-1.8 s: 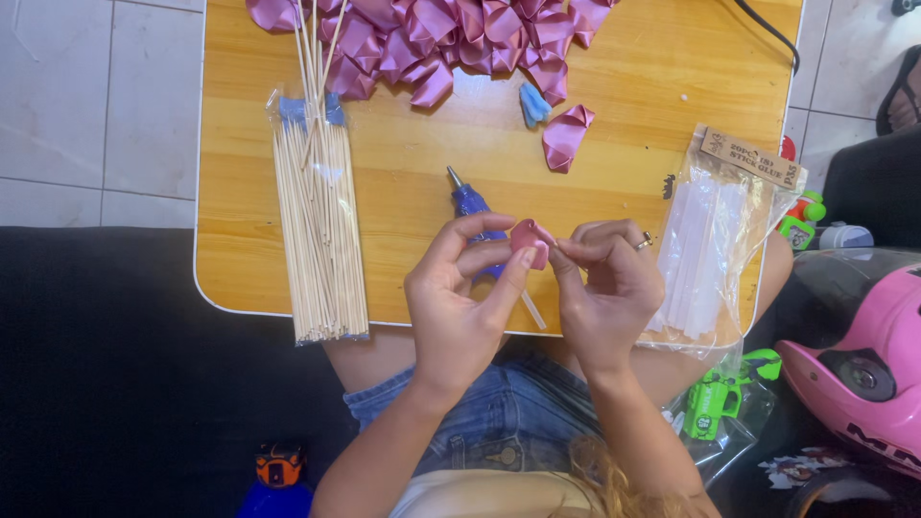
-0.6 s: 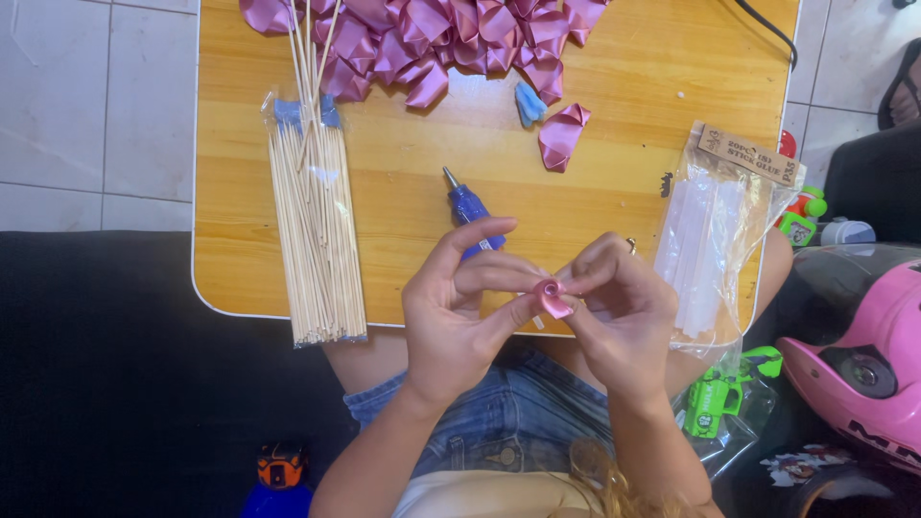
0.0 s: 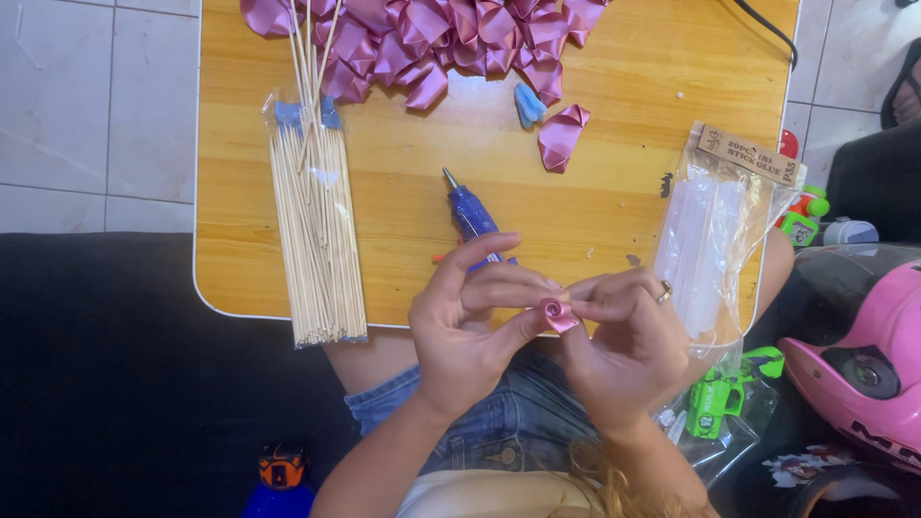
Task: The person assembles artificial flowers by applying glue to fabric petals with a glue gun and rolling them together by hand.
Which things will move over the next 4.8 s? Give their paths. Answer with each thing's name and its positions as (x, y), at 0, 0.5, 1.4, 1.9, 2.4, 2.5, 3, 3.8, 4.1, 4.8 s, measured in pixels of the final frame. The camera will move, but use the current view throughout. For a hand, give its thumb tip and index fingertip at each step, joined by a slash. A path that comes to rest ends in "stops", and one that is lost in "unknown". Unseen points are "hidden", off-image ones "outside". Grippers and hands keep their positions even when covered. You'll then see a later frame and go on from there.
blue hot glue gun: (478, 232) (478, 232) (478, 232) (478, 232) (478, 232) (478, 243) (452, 250) (495, 301) (481, 291) (441, 268)
wooden skewer with pink ribbon rosebud: (558, 312) (549, 288) (532, 256) (560, 245) (602, 205) (608, 189) stops
pink satin petal: (563, 137) (563, 137) (563, 137) (563, 137) (563, 137) (563, 137) (565, 156) (567, 191) (561, 197) (558, 213)
left hand: (563, 314)/(518, 234) (562, 300)/(508, 251) (530, 255)/(499, 192) (560, 249)/(493, 167) (484, 268)/(471, 240) (473, 301)/(431, 247) (471, 271)/(450, 252) (531, 320)/(484, 321) (515, 305)/(476, 308) (478, 271)/(444, 294)
right hand: (546, 283)/(574, 317) (567, 283)/(589, 322) (545, 295)/(548, 283) (558, 285)/(556, 280) (594, 237)/(606, 225) (595, 221)/(629, 191) (554, 171)/(562, 168) (588, 220)/(587, 215) (583, 225)/(586, 223) (579, 236)/(582, 238)

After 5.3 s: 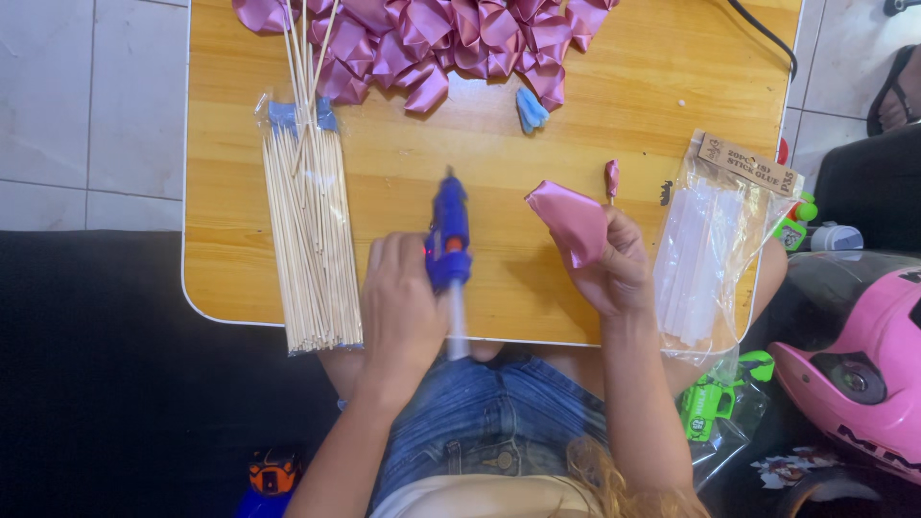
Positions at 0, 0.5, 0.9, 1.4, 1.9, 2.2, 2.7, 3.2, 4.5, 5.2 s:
blue hot glue gun: (448, 240) (487, 250) stops
wooden skewer with pink ribbon rosebud: (612, 194) (612, 194) (612, 194) (591, 222) (583, 262) (575, 261) (570, 258) (570, 263) stops
pink satin petal: (571, 222) (553, 283) (536, 246) (534, 225) (559, 245) (562, 266) (555, 280) (559, 289) (561, 290) (554, 285)
left hand: (455, 264)/(429, 251) (538, 270)/(551, 257) (524, 239)/(520, 225) (518, 218)/(529, 188) (545, 234)/(565, 198) (550, 249)/(575, 218) (549, 258)/(573, 234) (555, 272)/(581, 245) (588, 287)/(579, 255) (583, 289)/(579, 255)
right hand: (591, 243)/(596, 243) (562, 271)/(552, 282) (606, 213)/(635, 197) (594, 238)/(588, 226) (596, 269)/(599, 256) (592, 270)/(596, 257) (589, 270)/(594, 255) (589, 287)/(587, 277) (594, 281)/(589, 267) (596, 294)/(584, 282)

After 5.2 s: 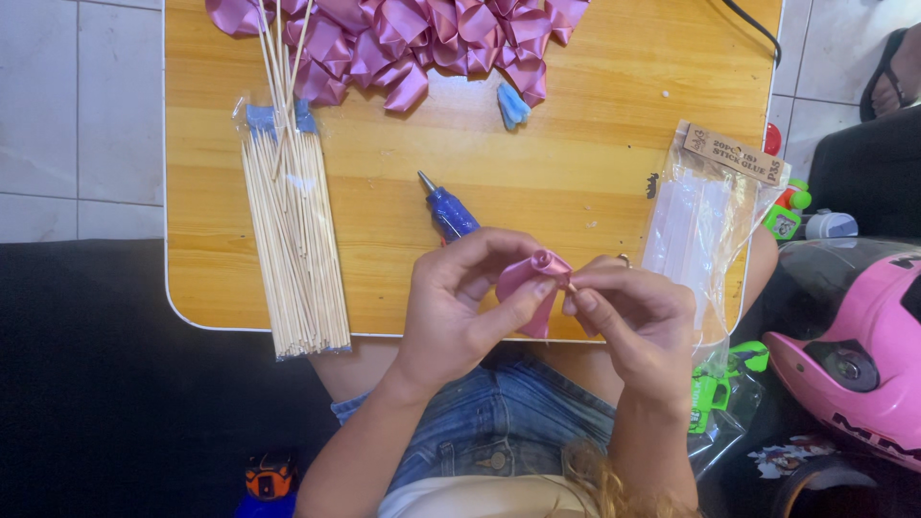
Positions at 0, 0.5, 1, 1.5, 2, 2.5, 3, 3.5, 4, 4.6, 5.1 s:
wooden skewer with pink ribbon rosebud: (550, 266) (551, 275) (564, 287) (578, 281) (573, 291) (574, 279) (563, 303) (551, 301) (535, 300) (524, 290) (525, 308)
pink satin petal: (528, 286) (534, 291) (541, 291) (547, 292) (554, 308) (559, 308) (550, 310) (543, 312) (536, 308) (532, 301) (535, 310)
left hand: (559, 289)/(554, 254) (543, 295)/(546, 271) (542, 311)/(540, 282) (538, 312)/(533, 270) (545, 335)/(541, 285) (552, 337)/(540, 287) (534, 329)/(520, 274) (534, 330)/(518, 274) (528, 320)/(510, 262) (535, 319)/(504, 244) (549, 323)/(494, 247)
right hand: (578, 292)/(565, 280) (569, 293)/(570, 286) (598, 289)/(568, 293) (593, 291)/(580, 287) (584, 302)/(588, 283) (590, 285)/(577, 282) (587, 304)/(584, 288) (566, 305)/(580, 288) (557, 302)/(573, 292) (549, 295)/(562, 293) (552, 318)/(565, 326)

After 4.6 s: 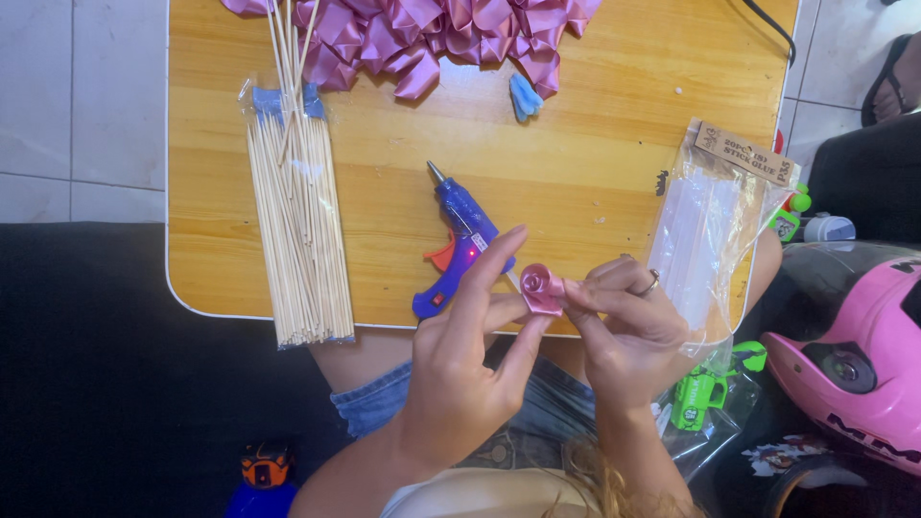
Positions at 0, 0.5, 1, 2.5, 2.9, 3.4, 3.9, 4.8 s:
blue hot glue gun: (471, 242) (471, 242) (471, 242) (471, 242) (467, 236) (412, 231) (451, 272) (428, 268)
wooden skewer with pink ribbon rosebud: (538, 283) (540, 301) (536, 299) (599, 181) (611, 172) (629, 158) (651, 142) (651, 142)
pink satin petal: (541, 72) (541, 72) (541, 72) (541, 72) (541, 72) (585, 104) (538, 197) (547, 197)
left hand: (549, 313)/(521, 235) (564, 317)/(511, 238) (552, 304)/(529, 244) (495, 262)/(456, 210) (466, 286)/(441, 244) (463, 259)/(440, 258) (505, 304)/(460, 284) (482, 285)/(437, 292)
right hand: (558, 290)/(572, 287) (561, 313)/(575, 321) (554, 315)/(570, 326) (595, 196)/(601, 191) (579, 113)/(579, 86) (575, 130)/(582, 133) (557, 177)/(536, 212) (580, 177)/(567, 211)

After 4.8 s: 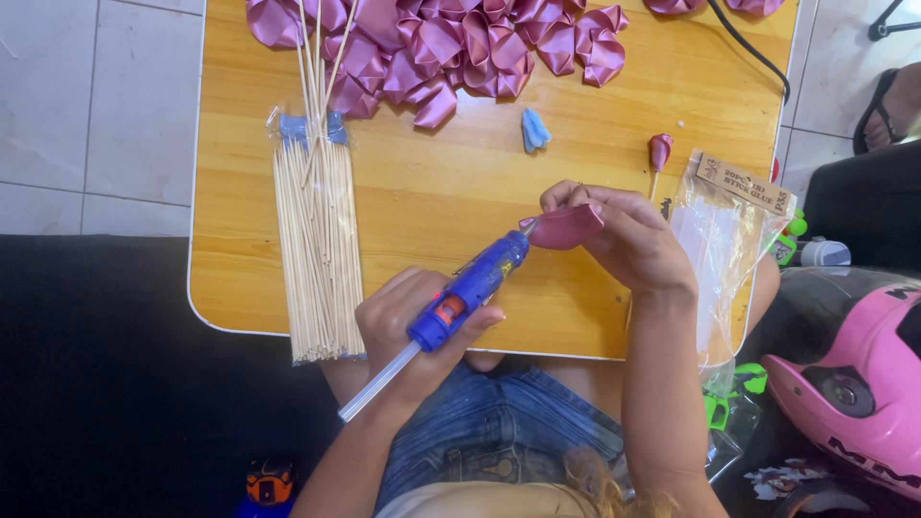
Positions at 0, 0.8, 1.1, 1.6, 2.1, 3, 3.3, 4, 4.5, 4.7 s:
blue hot glue gun: (466, 294) (472, 298) (493, 306) (430, 258) (479, 257) stops
wooden skewer with pink ribbon rosebud: (656, 173) (656, 173) (656, 173) (656, 173) (656, 173) (656, 173) (654, 163) (562, 211) (522, 346) (521, 352)
pink satin petal: (566, 226) (568, 226) (543, 231) (572, 226) (560, 230) (535, 246) (527, 271) (456, 231) (526, 314) (529, 327)
left hand: (501, 307)/(457, 312) (509, 313)/(460, 317) (524, 324)/(476, 326) (443, 278)/(419, 264) (494, 298)/(467, 264) (528, 262)/(515, 241) (519, 267)/(513, 235) (440, 219)/(441, 191) (508, 310)/(528, 294) (510, 325)/(537, 314)
right hand: (591, 205)/(579, 237) (595, 206)/(579, 239) (570, 214)/(555, 245) (606, 209)/(580, 228) (574, 243)/(571, 212) (610, 200)/(626, 195) (646, 174)/(662, 167) (580, 223)/(572, 223) (556, 310)/(570, 316) (557, 311)/(572, 314)

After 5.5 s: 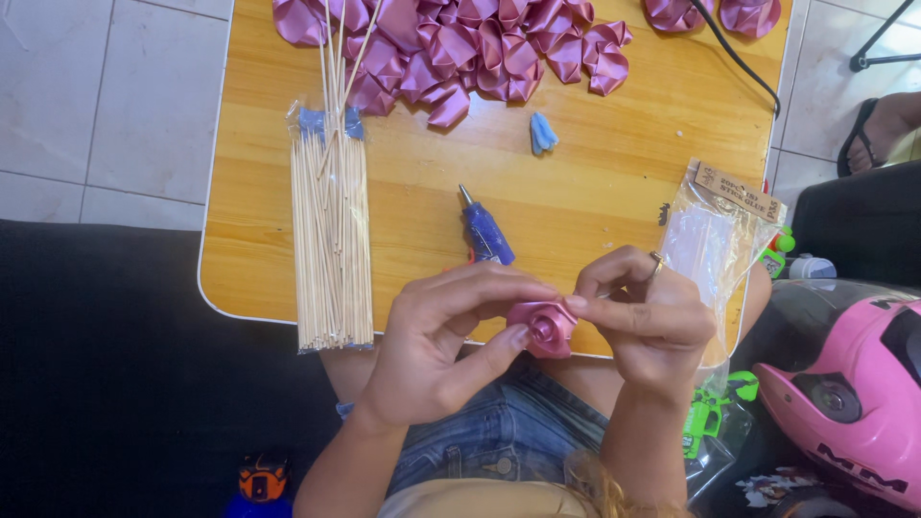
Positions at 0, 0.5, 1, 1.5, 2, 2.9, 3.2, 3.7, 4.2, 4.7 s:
wooden skewer with pink ribbon rosebud: (545, 329) (558, 331) (578, 311) (574, 289) (584, 263) (572, 265) (576, 264) (577, 271) (588, 288) (594, 298)
pink satin petal: (540, 314) (545, 317) (567, 317) (562, 291) (568, 271) (571, 276) (576, 276) (580, 281) (585, 290) (592, 298)
left hand: (531, 330)/(552, 299) (548, 337)/(566, 298) (563, 328)/(571, 290) (559, 315)/(565, 268) (561, 300)/(552, 251) (574, 307)/(534, 241) (579, 312)/(542, 239) (595, 311)/(530, 242) (608, 317)/(538, 243) (610, 324)/(548, 236)
right hand: (587, 300)/(571, 310) (591, 305)/(579, 311) (601, 296)/(598, 294) (595, 286)/(598, 277) (599, 272)/(606, 254) (587, 285)/(607, 269) (593, 285)/(605, 273) (596, 295)/(623, 272) (603, 307)/(638, 294) (611, 319)/(642, 321)

